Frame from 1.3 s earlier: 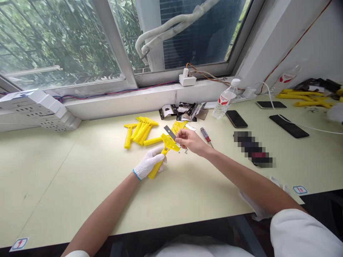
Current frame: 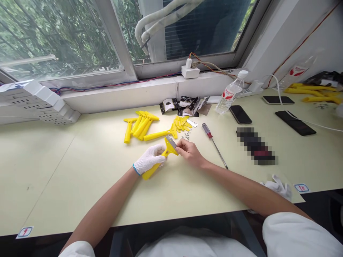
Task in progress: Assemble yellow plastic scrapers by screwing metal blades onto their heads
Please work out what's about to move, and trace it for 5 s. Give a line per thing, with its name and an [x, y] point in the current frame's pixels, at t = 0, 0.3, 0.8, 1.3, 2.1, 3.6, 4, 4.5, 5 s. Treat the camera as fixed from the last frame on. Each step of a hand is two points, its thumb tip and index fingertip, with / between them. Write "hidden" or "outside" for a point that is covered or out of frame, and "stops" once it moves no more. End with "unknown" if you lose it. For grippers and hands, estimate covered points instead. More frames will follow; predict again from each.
yellow plastic scraper handle: [158, 163] [158, 167] [155, 173] [152, 173] [154, 171] [153, 180] [151, 181] [160, 161] [155, 170]
metal scraper blade: [173, 143] [172, 146] [169, 153] [168, 155] [170, 153] [178, 161] [176, 159] [181, 161] [175, 156]
yellow plastic clamp plate: hidden hidden hidden hidden [185, 127] [199, 160] hidden hidden hidden
left hand: [166, 159]/[168, 156] [169, 157]/[172, 152] [168, 152]/[169, 157] [166, 151]/[164, 156] [166, 152]/[167, 141] [172, 172]/[173, 151] [169, 167]/[167, 146] [163, 161]/[158, 162] [167, 166]/[168, 163]
right hand: [176, 149]/[178, 150] [176, 153]/[179, 154] [173, 161]/[177, 162] [191, 144]/[191, 145] [182, 140]/[179, 130] [190, 153]/[187, 154] [178, 164]/[177, 157] [188, 163]/[186, 162] [177, 159]/[177, 154]

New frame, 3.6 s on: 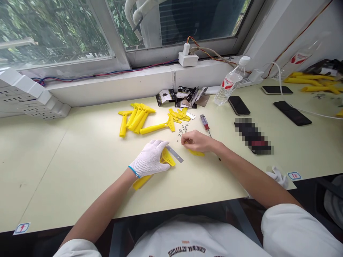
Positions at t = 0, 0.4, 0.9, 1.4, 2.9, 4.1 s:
yellow plastic scraper handle: [150, 173] [148, 175] [157, 155] [152, 164] [152, 172] [155, 171]
metal scraper blade: [175, 153] [173, 151] [178, 153] [172, 149] [172, 151] [165, 145]
yellow plastic clamp plate: [196, 152] hidden hidden hidden [194, 152] [170, 148]
left hand: [169, 165]/[170, 144] [166, 160]/[163, 139] [160, 155]/[155, 155] [164, 159]/[164, 156] [171, 163]/[166, 168] [170, 159]/[169, 160]
right hand: [187, 145]/[184, 147] [175, 157]/[175, 149] [185, 155]/[183, 155] [174, 152]/[174, 147] [181, 140]/[183, 139] [171, 147]/[176, 150]

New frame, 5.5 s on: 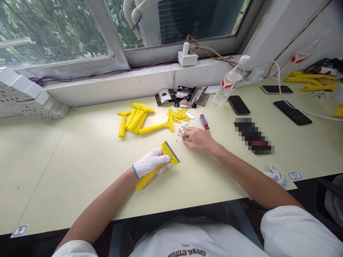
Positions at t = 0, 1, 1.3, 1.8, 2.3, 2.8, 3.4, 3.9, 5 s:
yellow plastic scraper handle: [153, 172] [152, 179] [151, 180] [152, 179] [161, 167] [167, 155] [164, 155] [160, 166] [161, 166]
metal scraper blade: [173, 151] hidden hidden hidden [179, 159] [180, 151] [178, 150] [169, 140] [168, 140]
yellow plastic clamp plate: [170, 153] [172, 160] [172, 161] [173, 162] [175, 161] [176, 152] [174, 150] [169, 145] [168, 144]
left hand: [171, 159]/[169, 167] [174, 165]/[172, 173] [173, 167]/[174, 173] [173, 167]/[173, 175] [172, 172]/[171, 172] [164, 157]/[169, 148] [163, 158]/[171, 144] [170, 157]/[171, 157] [169, 154]/[171, 154]
right hand: [185, 140]/[184, 141] [170, 154]/[171, 158] [171, 158]/[173, 154] [171, 155]/[171, 149] [171, 155]/[175, 156] [172, 145]/[175, 146] [188, 134]/[188, 135] [187, 139]/[190, 141] [179, 146]/[180, 149]

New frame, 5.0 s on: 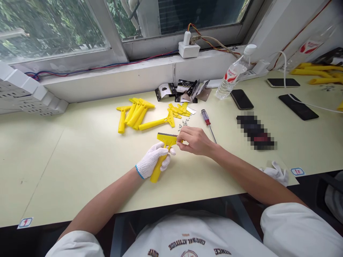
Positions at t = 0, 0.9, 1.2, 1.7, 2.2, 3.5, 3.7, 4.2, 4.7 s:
yellow plastic scraper handle: [160, 161] [162, 162] [162, 163] [161, 159] [163, 158] [162, 157] [162, 156] [159, 152] [154, 146]
metal scraper blade: [168, 135] [172, 136] [173, 136] [167, 132] [164, 131] [160, 130] [159, 130] [153, 127] [141, 124]
yellow plastic clamp plate: [168, 140] [171, 141] [172, 141] [167, 137] [164, 136] [160, 134] [159, 134] [154, 131] [143, 128]
screwdriver with red and purple handle: [211, 129] [211, 129] [211, 129] [211, 134] [207, 114] [203, 122] [201, 127] [200, 136] [197, 136]
small metal screw: [178, 141] [179, 142] [178, 142] [174, 136] [171, 136] [167, 132] [166, 132] [161, 130] [150, 124]
left hand: [169, 150]/[170, 149] [172, 153]/[176, 152] [171, 151]/[174, 148] [168, 147]/[169, 143] [170, 147]/[168, 142] [168, 145]/[164, 143] [168, 145]/[164, 142] [163, 141]/[160, 137] [155, 135]/[153, 133]
right hand: [179, 141]/[180, 145] [181, 141]/[184, 142] [183, 131]/[188, 132] [203, 122]/[208, 125] [218, 102]/[216, 105] [208, 123]/[209, 118] [207, 130]/[208, 124] [208, 139]/[206, 136] [205, 142]/[207, 136]

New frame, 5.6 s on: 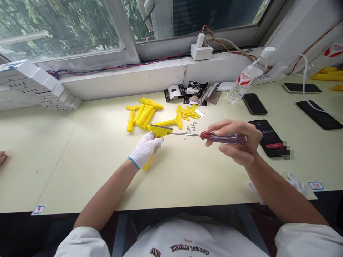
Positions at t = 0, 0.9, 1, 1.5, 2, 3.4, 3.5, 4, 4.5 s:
yellow plastic scraper handle: [153, 150] [158, 159] stops
metal scraper blade: [161, 127] [170, 136] stops
yellow plastic clamp plate: [160, 131] [169, 140] stops
screwdriver with red and purple handle: [204, 136] [197, 134] [195, 133] [198, 133] [199, 131] [196, 133] stops
small metal screw: [167, 133] [175, 141] stops
left hand: [164, 141]/[160, 142] [174, 148]/[170, 146] stops
right hand: [218, 146]/[218, 137] [211, 128]/[203, 132] [205, 130]/[200, 132] [213, 132]/[211, 136] [207, 130]/[208, 130] [200, 130]/[203, 131] [197, 132]/[200, 131] [204, 132]/[201, 129] [206, 130]/[203, 132]

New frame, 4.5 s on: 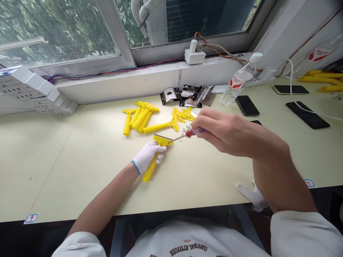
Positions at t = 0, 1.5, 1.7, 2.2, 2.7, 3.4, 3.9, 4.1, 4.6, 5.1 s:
yellow plastic scraper handle: [153, 161] [159, 162] [159, 163] [160, 165] [160, 165] [163, 170] [164, 172] [165, 173] [164, 171] [164, 171]
metal scraper blade: [164, 137] [169, 139] [171, 140] [178, 148] [178, 146] [170, 139] [169, 141] [175, 145] [173, 143] [175, 145]
yellow plastic clamp plate: [163, 141] [169, 143] [170, 144] [176, 151] [176, 150] [172, 148] [172, 150] [174, 150] [171, 148] [174, 150]
screwdriver with red and purple handle: [189, 133] [212, 139] [213, 142] [212, 138] stops
small metal screw: [169, 143] [176, 144] [177, 146] [181, 154] hidden hidden hidden hidden hidden hidden
left hand: [169, 150]/[166, 147] [168, 146]/[171, 148] [169, 146]/[172, 148] [175, 153]/[175, 150] [173, 155]/[171, 153] [175, 159]/[165, 153] [177, 160]/[172, 155] [179, 161]/[176, 154] [175, 158]/[170, 153] [176, 160]/[165, 156]
right hand: [198, 132]/[196, 134] [204, 117]/[208, 120] [203, 124]/[209, 118] [184, 140]/[184, 140] [185, 139]/[184, 142] [179, 148]/[177, 150] [180, 153]/[178, 150] [181, 157]/[179, 147] [178, 152]/[183, 148] [184, 155]/[187, 150]

